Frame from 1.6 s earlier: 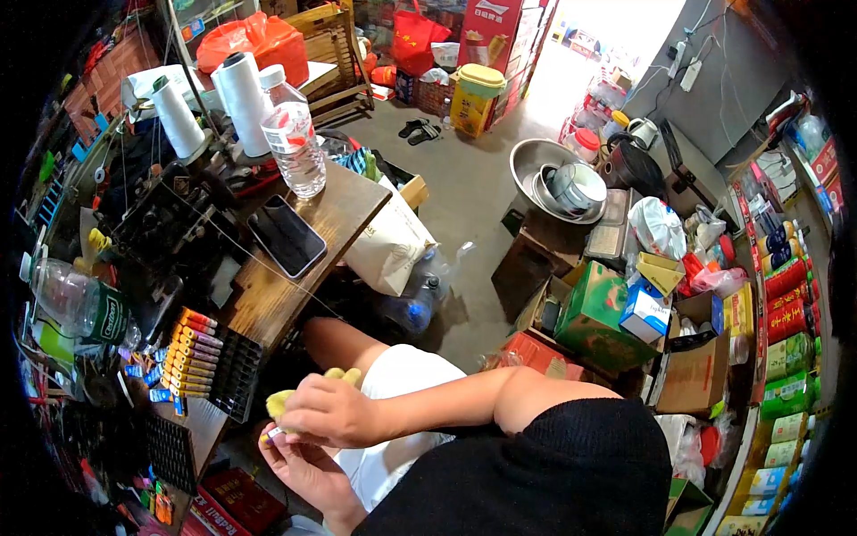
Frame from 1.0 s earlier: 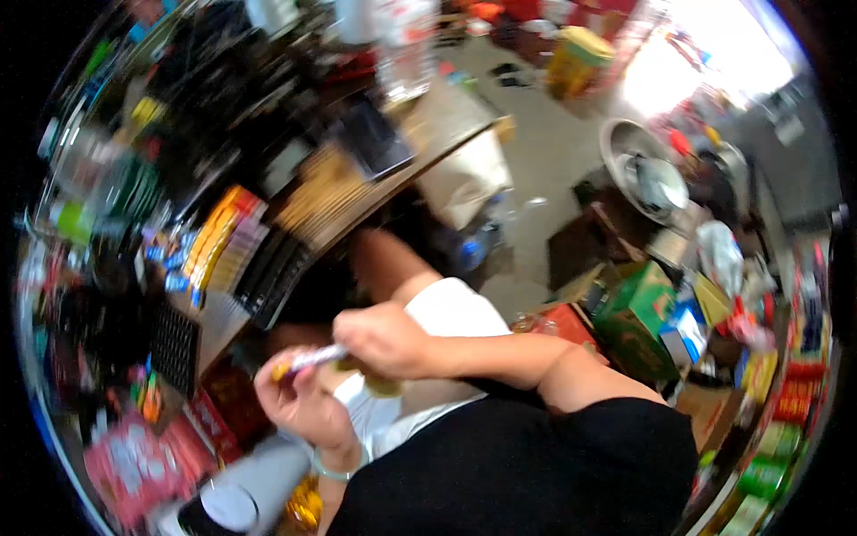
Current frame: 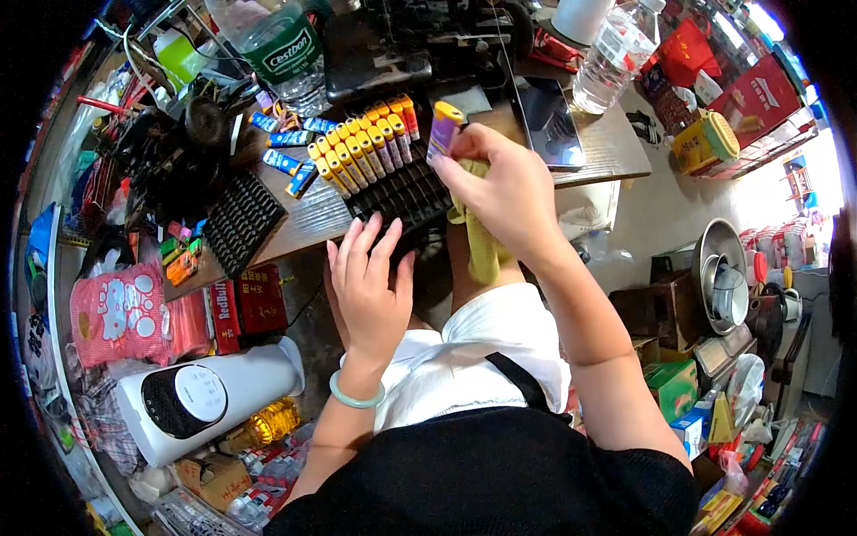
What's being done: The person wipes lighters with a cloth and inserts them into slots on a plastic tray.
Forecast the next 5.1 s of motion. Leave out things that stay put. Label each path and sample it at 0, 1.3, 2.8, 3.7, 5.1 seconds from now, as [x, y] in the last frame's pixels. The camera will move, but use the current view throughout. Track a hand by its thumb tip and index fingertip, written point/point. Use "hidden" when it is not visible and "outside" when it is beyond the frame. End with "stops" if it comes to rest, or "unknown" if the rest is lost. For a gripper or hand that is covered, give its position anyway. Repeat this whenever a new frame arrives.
yellow-green cloth: [478, 234] [457, 223] [457, 231] [442, 223] [517, 288]
purple lighter with yellow top: [443, 131] [415, 122] [407, 128] stops
purple lighter with yellow top: [265, 102] [265, 102] [265, 102] [265, 102] [224, 158]
left hand: [404, 256]/[398, 224] [399, 252]/[398, 226] [395, 253]/[396, 228] [247, 162]/[243, 147] [220, 178]/[207, 171]
right hand: [443, 161]/[454, 154] [418, 140]/[431, 131] [414, 137]/[401, 107] [429, 182]/[450, 159] [558, 254]/[551, 243]

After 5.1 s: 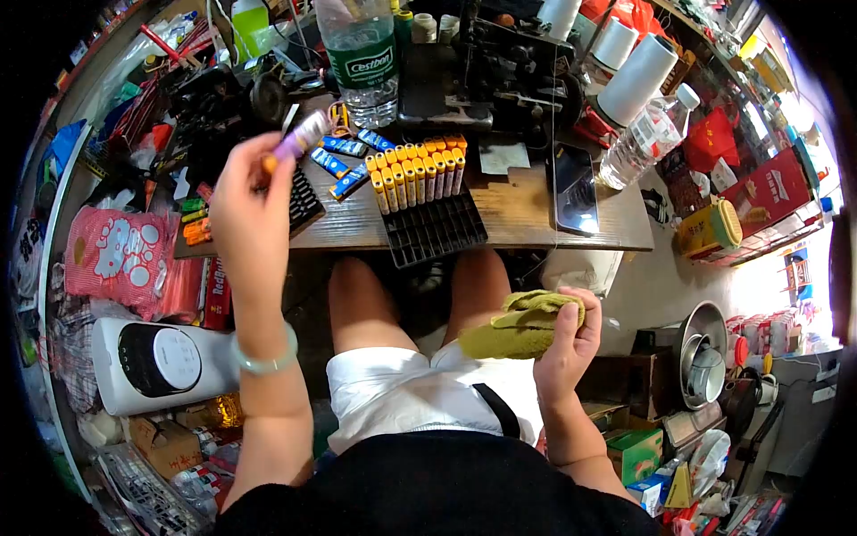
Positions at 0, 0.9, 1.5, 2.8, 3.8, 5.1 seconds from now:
yellow-green cloth: [522, 326] [489, 352] [469, 378] [491, 351] [493, 250] [479, 253]
purple lighter with yellow top: [297, 141] [479, 347] [464, 328] [480, 270] [493, 158] [471, 165]
left hand: [287, 157]/[276, 146] [471, 363]/[474, 345] [466, 340]/[464, 314] [445, 304]/[439, 271] [439, 274]/[448, 256] [437, 272]/[444, 257]
right hand: [563, 303]/[558, 293] [504, 299]/[499, 328] [484, 304]/[459, 319] [471, 270]/[481, 251] [486, 173]/[503, 164] [472, 189]/[486, 148]

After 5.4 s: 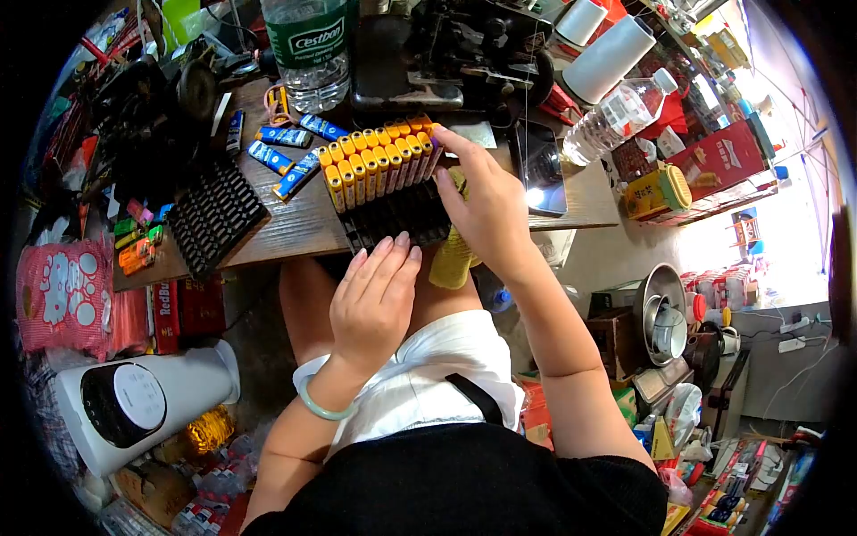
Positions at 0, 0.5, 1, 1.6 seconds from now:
left hand: [407, 272]/[416, 253] [407, 271]/[415, 254] [408, 272]/[416, 252] [387, 199]/[327, 119]
right hand: [443, 172]/[442, 129] [442, 160]/[452, 129] [441, 173]/[439, 133] [417, 183]/[417, 122]

